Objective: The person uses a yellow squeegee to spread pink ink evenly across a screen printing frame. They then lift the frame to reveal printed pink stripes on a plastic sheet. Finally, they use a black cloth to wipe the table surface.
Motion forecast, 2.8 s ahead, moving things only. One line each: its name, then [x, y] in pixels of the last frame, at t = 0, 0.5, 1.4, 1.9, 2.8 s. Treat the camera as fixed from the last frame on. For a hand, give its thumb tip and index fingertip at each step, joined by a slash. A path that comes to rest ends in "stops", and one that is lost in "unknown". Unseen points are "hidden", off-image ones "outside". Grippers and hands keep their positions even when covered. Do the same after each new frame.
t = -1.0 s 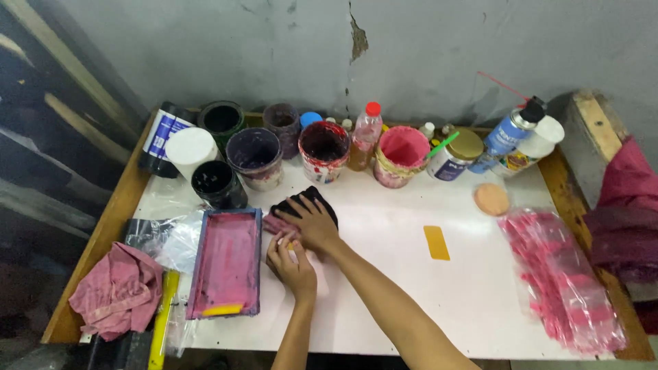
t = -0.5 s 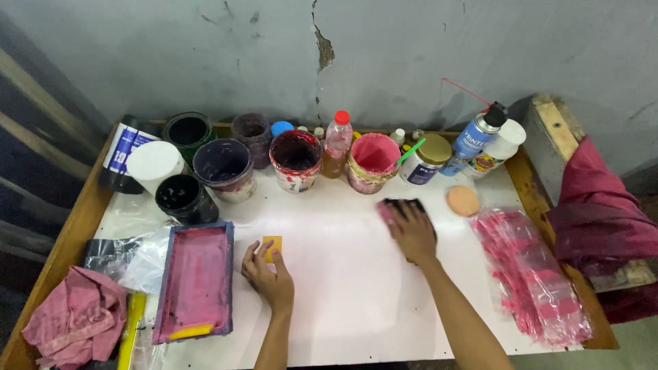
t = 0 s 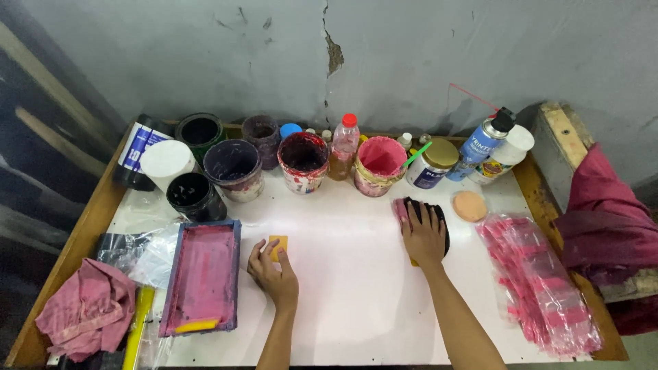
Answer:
black and pink cloth: [423, 224] [343, 235] [295, 211] [339, 232] [293, 242]
right hand: [405, 218]/[410, 202] [324, 243]/[327, 224] [281, 221]/[269, 210] [326, 244]/[325, 226] [280, 259]/[267, 249]

